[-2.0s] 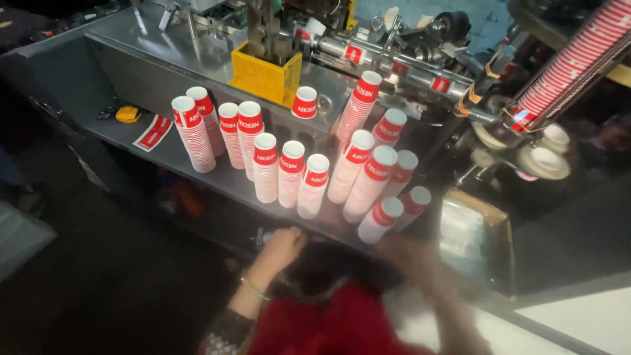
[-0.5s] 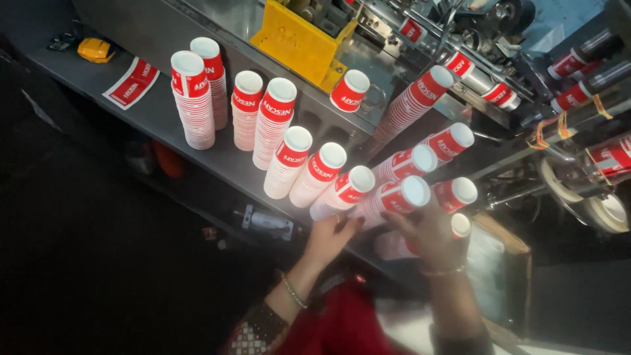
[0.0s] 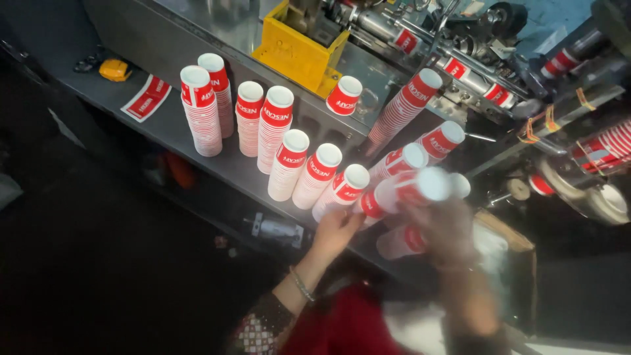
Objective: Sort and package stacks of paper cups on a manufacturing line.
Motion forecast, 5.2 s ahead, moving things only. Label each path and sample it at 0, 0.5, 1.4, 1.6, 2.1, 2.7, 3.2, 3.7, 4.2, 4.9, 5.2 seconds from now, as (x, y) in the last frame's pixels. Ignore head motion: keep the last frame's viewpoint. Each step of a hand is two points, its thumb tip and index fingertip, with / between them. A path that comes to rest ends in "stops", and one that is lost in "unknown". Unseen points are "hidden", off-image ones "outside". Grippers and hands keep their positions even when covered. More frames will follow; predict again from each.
red paper cup stack: (399, 243) (405, 229) (397, 215) (396, 213) (404, 180) stops
red paper cup stack: (454, 189) (454, 189) (454, 189) (454, 189) (444, 184) (412, 228) (402, 223) (405, 220) (389, 217) stops
left hand: (361, 216)/(353, 225) (369, 255)/(357, 255) (384, 231)/(373, 235) (381, 229)/(376, 234) (375, 253)/(372, 251) (364, 257)/(360, 252) (376, 251)/(373, 250) (385, 238)/(379, 241) (368, 266)/(359, 271) (367, 279)/(361, 286) (370, 284)/(366, 290)
right hand: (398, 205)/(411, 183) (406, 235)/(434, 207) (396, 217)/(410, 196) (396, 216)/(419, 191) (446, 183)/(468, 167) (417, 235)/(437, 209) (400, 230)/(414, 209) (399, 226)/(417, 209) (447, 214)/(465, 206) (483, 260)/(481, 252) (470, 255)/(473, 251)

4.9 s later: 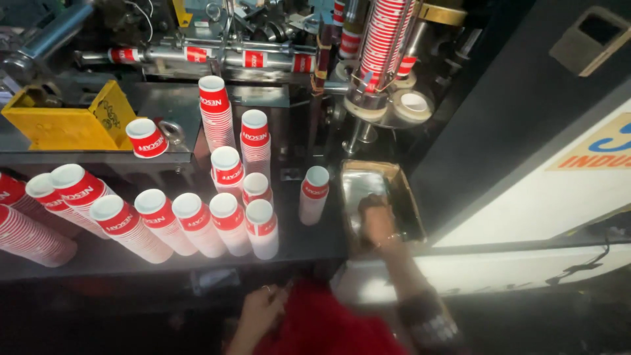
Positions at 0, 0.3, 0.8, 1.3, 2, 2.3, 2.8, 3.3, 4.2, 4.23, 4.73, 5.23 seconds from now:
red paper cup stack: (262, 229) (262, 229) (262, 229) (262, 229) (262, 229) (262, 229) (262, 229) (262, 229) (257, 231) (259, 232) (258, 305) (274, 330)
clear plastic sleeve: hidden (369, 203) (375, 227) (327, 265) (276, 279) (300, 285) (291, 299) (270, 315) (251, 232) (251, 240) (254, 309) (270, 327)
left hand: (283, 292)/(282, 301) (286, 295)/(287, 302) (294, 267)/(295, 263) (291, 272)/(293, 263) (231, 267)/(230, 272) (248, 285)/(248, 280) (272, 291)/(275, 290) (270, 305)/(265, 281) (232, 239)/(239, 231) (233, 240)/(238, 233) (242, 276)/(243, 267) (268, 312)/(269, 287)
right hand: (365, 216)/(361, 210) (356, 216)/(357, 212) (368, 204)/(361, 204) (374, 226)/(369, 225) (339, 248)/(339, 242) (331, 264)/(334, 263) (319, 292)/(323, 289) (288, 315)/(279, 299) (276, 210)/(274, 206) (277, 211)/(275, 208) (269, 249)/(268, 245) (282, 277)/(270, 272)

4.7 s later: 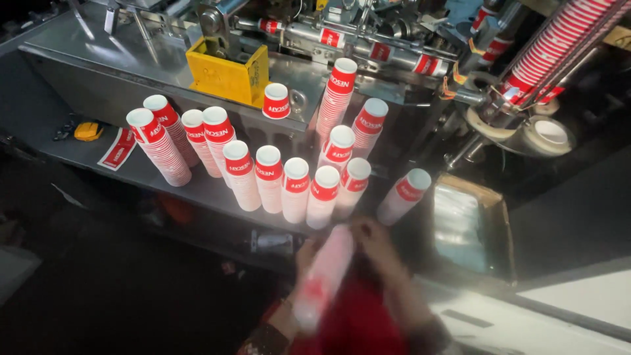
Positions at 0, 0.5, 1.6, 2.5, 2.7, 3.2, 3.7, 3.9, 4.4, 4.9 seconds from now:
red paper cup stack: (351, 187) (351, 187) (352, 212) (350, 206) stops
red paper cup stack: (324, 276) (345, 300) hidden hidden hidden hidden hidden hidden hidden hidden
clear plastic sleeve: (324, 276) (348, 293) hidden hidden hidden hidden hidden hidden hidden hidden
clear plastic sleeve: hidden hidden hidden hidden (453, 226) (458, 225) (405, 254) (384, 270) (298, 289) (250, 261)
left hand: (322, 243)/(325, 236) (350, 279)/(356, 258) (57, 296)/(47, 299) (331, 265)/(329, 258) (341, 264)/(341, 258) (442, 229)/(434, 231) (371, 251)/(372, 253) (367, 283)/(374, 282) (319, 255)/(328, 237) (306, 248)/(323, 238)
right hand: (353, 229)/(352, 225) (371, 254)/(363, 245) (353, 210)/(365, 192) (444, 239)/(442, 232) (454, 234)/(451, 222) (461, 211)/(463, 212) (449, 243)/(451, 238) (382, 277)/(383, 239) (366, 270)/(358, 257) (358, 267)/(352, 267)

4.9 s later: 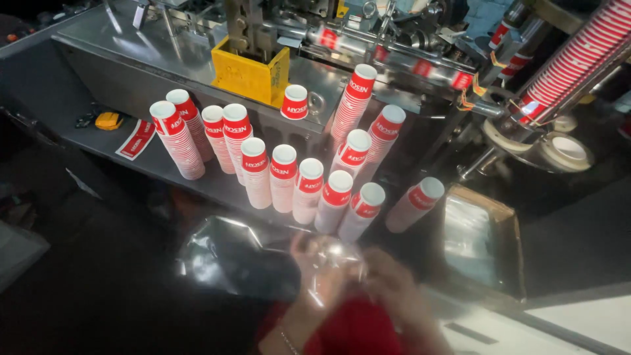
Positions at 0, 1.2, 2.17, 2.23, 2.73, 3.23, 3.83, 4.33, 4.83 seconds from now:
red paper cup stack: (361, 212) (361, 222) (360, 300) (359, 303) hidden hidden hidden hidden hidden
red paper cup stack: hidden hidden hidden hidden outside outside (507, 143) (391, 212) (387, 206)
clear plastic sleeve: (261, 258) (318, 229) (364, 293) (364, 296) hidden hidden hidden hidden hidden
left hand: (316, 250)/(334, 240) (340, 225)/(345, 221) (368, 295)/(372, 270) (372, 301)/(373, 266) unknown
right hand: (370, 272)/(363, 272) (378, 206)/(376, 199) (394, 249)/(391, 236) (388, 255)/(393, 241) (574, 87)/(563, 81) outside (484, 179)/(477, 157) (452, 203)/(449, 182) (374, 218)/(379, 184)

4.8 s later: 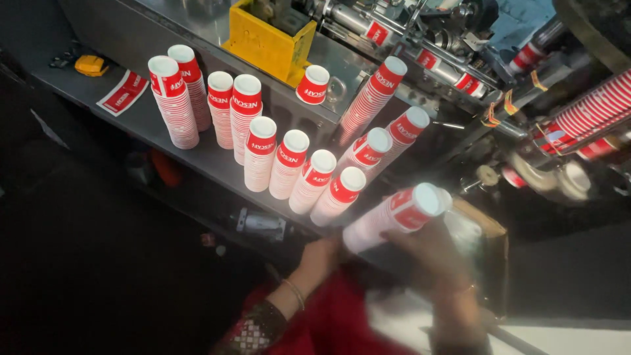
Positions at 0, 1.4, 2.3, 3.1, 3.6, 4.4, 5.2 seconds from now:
red paper cup stack: (441, 201) (441, 201) (405, 230) (407, 222) (395, 226) stops
red paper cup stack: (391, 219) (368, 210) stops
short red paper cup stack: hidden (474, 184) (437, 216) (440, 210) (443, 181) (420, 191) (420, 191)
clear plastic sleeve: hidden hidden hidden hidden hidden (455, 249) (432, 256)
left hand: (347, 257)/(342, 234) (359, 228)/(351, 234) (374, 260)/(363, 243) (388, 240)/(378, 246) (381, 269)/(372, 275) (359, 275)/(352, 284) (449, 311)/(441, 285)
right hand: (383, 234)/(392, 198) (418, 207)/(444, 174) (406, 246)/(423, 209) (406, 234)/(423, 208) (427, 198)/(454, 182) (445, 252)/(452, 250) (470, 256)/(469, 256)

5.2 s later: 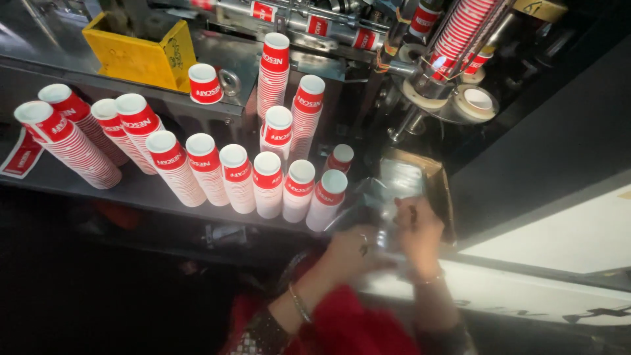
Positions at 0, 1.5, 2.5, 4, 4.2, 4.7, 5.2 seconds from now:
red paper cup stack: (326, 200) (326, 200) (320, 204) (263, 276) hidden hidden hidden
clear plastic sleeve: (368, 217) (239, 287) (315, 221) (263, 276) hidden hidden hidden
clear plastic sleeve: hidden hidden hidden hidden (400, 193) (399, 203) (401, 216)
left hand: (392, 262)/(384, 240) (303, 262)/(306, 266) (304, 203)/(308, 192) (264, 302)/(258, 266) (208, 287)/(210, 258) (179, 280)/(186, 265) (400, 237)/(394, 228)
right hand: (401, 205)/(401, 205) (333, 256)/(331, 257) (327, 166)/(325, 157) (346, 261)/(339, 250) (386, 217)/(388, 209) (405, 192)/(406, 193) (411, 209)/(412, 209)

